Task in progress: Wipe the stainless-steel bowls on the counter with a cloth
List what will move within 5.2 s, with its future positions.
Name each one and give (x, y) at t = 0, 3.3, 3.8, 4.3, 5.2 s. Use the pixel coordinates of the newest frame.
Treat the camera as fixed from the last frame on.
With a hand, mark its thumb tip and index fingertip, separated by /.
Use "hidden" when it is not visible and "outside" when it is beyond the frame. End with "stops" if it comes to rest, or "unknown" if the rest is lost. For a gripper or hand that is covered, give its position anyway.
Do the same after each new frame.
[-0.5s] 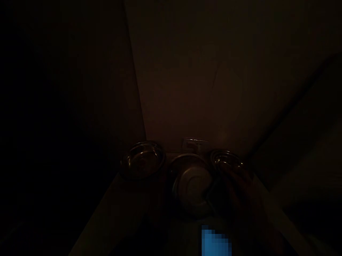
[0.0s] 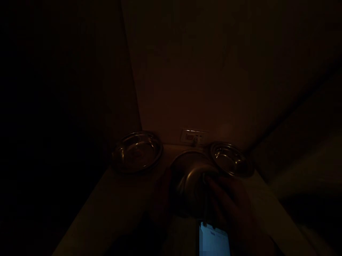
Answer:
dark green cleaning cloth: (214, 193) (211, 184) (213, 182) (214, 191) (209, 187)
right hand: (214, 193)/(208, 177) (206, 203)/(193, 189) (203, 214)/(192, 201) (198, 218)/(184, 210) (197, 216)/(184, 203)

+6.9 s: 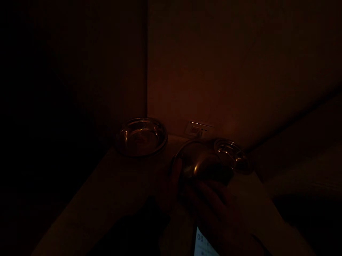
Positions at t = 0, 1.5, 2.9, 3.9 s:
dark green cleaning cloth: (218, 175) (217, 170) (227, 167) hidden
right hand: (196, 202)/(186, 187) (213, 180)/(206, 165) (224, 179)/(218, 165) (211, 170)/(200, 160)

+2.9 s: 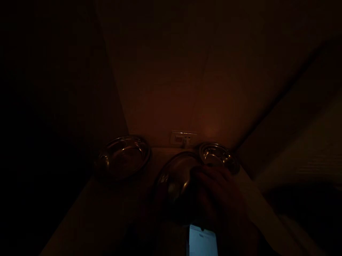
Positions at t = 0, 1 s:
right hand: (200, 194)/(191, 181) (185, 188)/(172, 179)

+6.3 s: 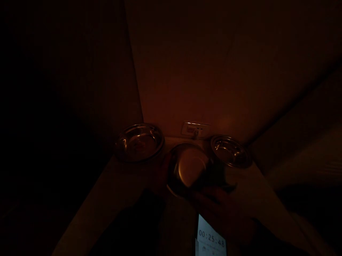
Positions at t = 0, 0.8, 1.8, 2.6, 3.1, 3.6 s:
dark green cleaning cloth: (215, 178) (207, 182) (203, 183) (202, 182) hidden hidden
right hand: (202, 206)/(190, 197) (209, 193)/(203, 182) (208, 192)/(198, 184) (207, 194)/(195, 184) unknown

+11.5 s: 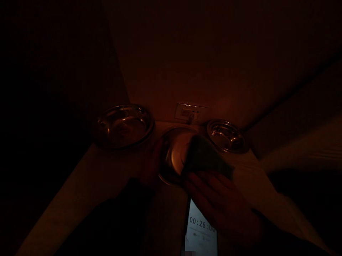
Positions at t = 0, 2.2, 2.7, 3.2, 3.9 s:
dark green cleaning cloth: (206, 159) (202, 150) (212, 157) (218, 167) (220, 167)
left hand: (163, 146)/(166, 139) (163, 143)/(173, 144) unknown
right hand: (205, 194)/(189, 184) (184, 180)/(175, 165) (212, 187)/(194, 172) (226, 193)/(218, 176) (218, 191)/(204, 175)

